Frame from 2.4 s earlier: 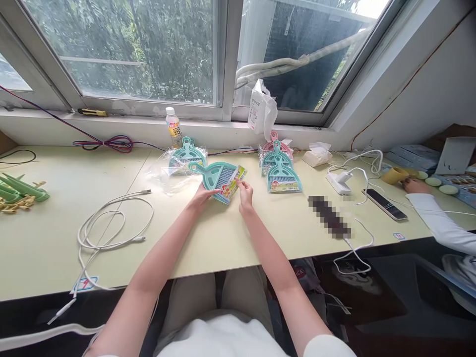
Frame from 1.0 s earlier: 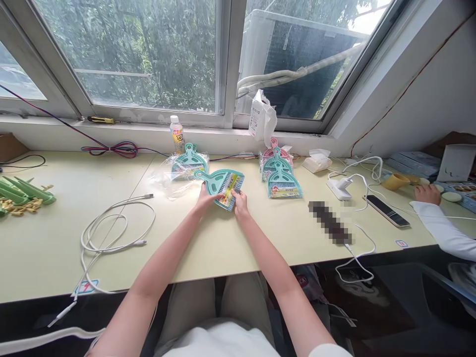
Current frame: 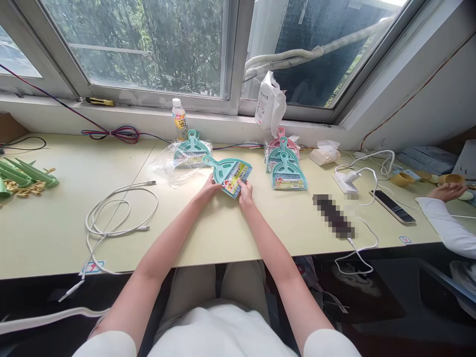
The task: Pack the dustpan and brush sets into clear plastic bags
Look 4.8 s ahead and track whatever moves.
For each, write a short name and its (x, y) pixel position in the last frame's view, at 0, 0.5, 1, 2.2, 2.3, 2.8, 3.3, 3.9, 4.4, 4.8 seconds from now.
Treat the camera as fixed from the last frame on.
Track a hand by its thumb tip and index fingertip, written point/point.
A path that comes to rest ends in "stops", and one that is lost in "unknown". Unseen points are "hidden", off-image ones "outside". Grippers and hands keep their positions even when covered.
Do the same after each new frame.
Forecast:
clear plastic bag: (176, 169) (176, 169) (176, 169) (177, 160) (175, 160) (187, 147) (191, 152) (214, 161) (213, 156) (219, 159)
left hand: (225, 187)/(223, 173) (229, 189)/(222, 171) (213, 177)/(209, 164) (189, 175)/(194, 167) (189, 176)/(194, 163) (194, 177)/(199, 158) (194, 165)/(176, 161) (222, 184)/(228, 176) (223, 181)/(228, 178) (217, 172)/(224, 172)

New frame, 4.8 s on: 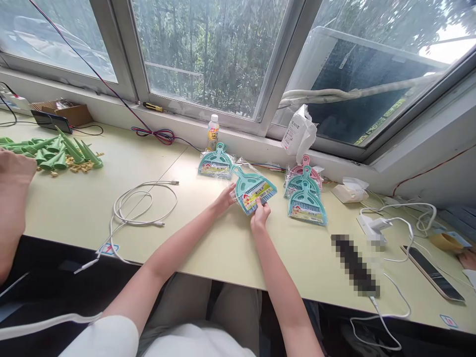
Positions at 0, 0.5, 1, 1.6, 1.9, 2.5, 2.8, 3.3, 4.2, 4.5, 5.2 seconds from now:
teal dustpan and brush set: (253, 189) (250, 188) (254, 189) (256, 188) (255, 189) (257, 183) (254, 185) (254, 186) (242, 187) (246, 186) (244, 191)
yellow printed label card: (256, 195) (253, 193) (257, 196) (255, 198) (254, 199) (258, 192) (255, 195) (254, 196) (241, 196) stops
clear plastic bag: (246, 175) (247, 175) (253, 182) (256, 186) (256, 188) (258, 187) (254, 189) (254, 188) (244, 189) (247, 188) (244, 191)
left hand: (239, 186)/(245, 187) (241, 189)/(245, 189) (252, 201)/(251, 196) (248, 204)/(249, 196) (248, 205)/(249, 197) (250, 197)/(255, 196) (247, 194)/(249, 192) (248, 197)/(248, 193) (233, 196)/(235, 197) stops
right hand: (258, 197)/(259, 197) (256, 195)/(257, 195) (259, 197)/(259, 197) (272, 194)/(269, 195) (272, 195)/(269, 195) (265, 194)/(268, 191) (262, 197)/(266, 192) (261, 196)/(264, 194) (263, 195)/(261, 197) (266, 193)/(264, 195) (260, 197)/(261, 192)

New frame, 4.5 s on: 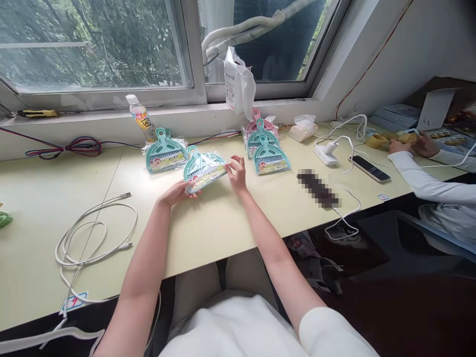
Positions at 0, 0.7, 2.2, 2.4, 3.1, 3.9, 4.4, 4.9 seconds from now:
teal dustpan and brush set: (203, 169) (204, 173) hidden (274, 160) (271, 161) stops
yellow printed label card: (206, 178) (207, 181) hidden (275, 169) stops
clear plastic bag: (204, 170) (204, 173) hidden (274, 160) (271, 161) stops
teal dustpan: (165, 152) (165, 152) (165, 152) (165, 152) (165, 152) (165, 152) (174, 165) (201, 176)
small teal brush: (165, 154) (165, 154) (165, 154) (165, 154) (165, 154) (165, 154) (173, 166) (200, 177)
yellow printed label card: (167, 161) (167, 161) (167, 161) (167, 161) (167, 161) (167, 161) (179, 175) (207, 183)
clear plastic bag: (165, 152) (165, 152) (165, 152) (165, 152) (165, 152) (165, 152) (172, 165) (198, 176)
left hand: (196, 184)/(199, 184) (195, 186)/(199, 184) (204, 179)/(204, 172) (206, 181)/(208, 182) (206, 183)/(210, 186) (147, 176)/(156, 176) (146, 178)/(154, 176) (176, 169)/(184, 168)

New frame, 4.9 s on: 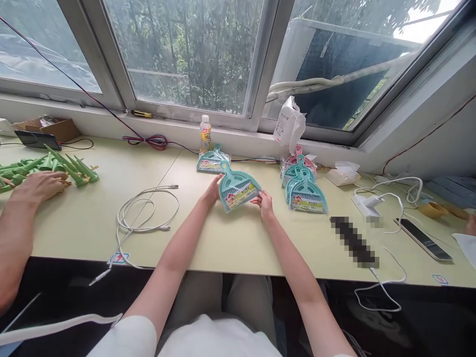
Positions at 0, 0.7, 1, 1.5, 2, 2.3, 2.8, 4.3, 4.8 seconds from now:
teal dustpan: (237, 187) (237, 183) (241, 182) (246, 186) (253, 188) (254, 185) (244, 187) (239, 193) (252, 198)
small teal brush: (237, 188) (237, 183) (241, 183) (246, 187) (254, 188) (255, 185) (245, 189) (270, 215) (261, 206)
yellow printed label card: (241, 195) (243, 188) (247, 188) (254, 193) (263, 193) (264, 191) (264, 197) (293, 195) (293, 195)
clear plastic bag: (237, 187) (238, 183) (243, 183) (246, 186) (220, 173) (210, 176) stops
left hand: (224, 175)/(227, 177) (225, 182)/(221, 173) (228, 182)/(226, 175) (229, 179)/(231, 182) (198, 174)/(192, 171) (191, 171)/(189, 167) (233, 181)/(231, 175) (225, 182)/(228, 183) (240, 194)/(238, 200)
right hand: (259, 192)/(258, 192) (244, 198)/(244, 202) (253, 189)/(252, 192) (250, 192)/(257, 189) (259, 190)/(263, 188) (261, 189)/(265, 188) (258, 194)/(261, 188) (266, 202)/(268, 201) (259, 195)/(262, 195)

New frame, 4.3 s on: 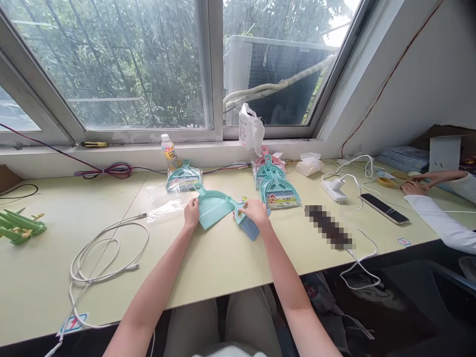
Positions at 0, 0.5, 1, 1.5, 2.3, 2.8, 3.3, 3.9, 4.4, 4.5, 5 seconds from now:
teal dustpan: (213, 207) (227, 209) (235, 207) (229, 210) (240, 214) (240, 213) (240, 215) (222, 203) (215, 203) stops
small teal brush: (246, 223) (236, 216) (233, 221) (228, 220) (238, 221) (239, 219) (239, 220) (224, 205) (216, 205) stops
yellow printed label card: (245, 200) (245, 200) (245, 200) (245, 200) (245, 200) (245, 200) (245, 200) (238, 196) (237, 199) (240, 193) (212, 221)
left hand: (197, 199)/(201, 199) (214, 208)/(214, 214) (217, 209)/(219, 210) (211, 200)/(212, 194) (219, 211)/(222, 203) (218, 210)/(222, 202) (214, 212)/(221, 208) (216, 206)/(215, 199) (207, 201)/(208, 195) (206, 200)/(207, 195) (213, 206)/(210, 195)
right hand: (241, 210)/(244, 208) (233, 204)/(237, 204) (228, 210)/(230, 209) (227, 209)/(230, 208) (230, 211)/(231, 211) (232, 210)/(232, 210) (231, 213)/(231, 212) (239, 195)/(239, 190) (247, 191)/(246, 193) (262, 188)/(259, 188) (231, 198)/(232, 201)

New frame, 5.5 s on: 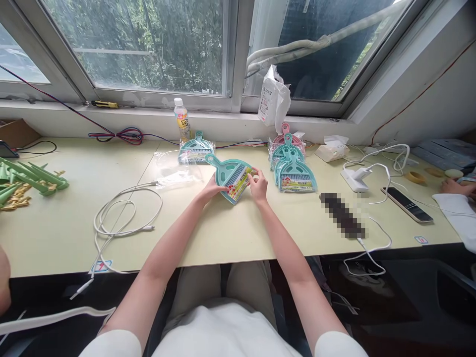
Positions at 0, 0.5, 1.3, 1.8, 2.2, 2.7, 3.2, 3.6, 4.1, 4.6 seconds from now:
teal dustpan: (233, 178) (233, 176) (231, 177) (230, 179) (238, 175) (234, 173) (239, 169) (246, 164) (237, 172) (235, 174)
small teal brush: (233, 178) (233, 176) (231, 177) (231, 179) (238, 175) (234, 173) (239, 170) (246, 166) (238, 172) (235, 173)
yellow printed label card: (239, 183) (239, 178) (239, 179) (238, 182) (244, 178) (241, 177) (243, 176) (250, 173) (244, 178) (244, 178)
clear plastic bag: (177, 172) (177, 172) (192, 158) (203, 154) (211, 153) (221, 150) (236, 160) (244, 163) (235, 169) (232, 172)
left hand: (230, 189)/(227, 172) (225, 176)/(222, 166) (195, 173)/(201, 166) (204, 177)/(211, 162) (209, 179)/(219, 167) (212, 165)/(213, 161) (227, 173)/(229, 167) (240, 182)/(228, 169) (232, 186)/(239, 180) (235, 184)/(239, 181)
right hand: (249, 173)/(252, 169) (241, 178)/(243, 176) (240, 178)/(242, 175) (239, 178)/(242, 176) (245, 176)/(248, 175) (243, 176)/(245, 174) (245, 176)/(249, 176) (253, 175)/(258, 173) (243, 179)/(248, 178) (241, 181)/(246, 178)

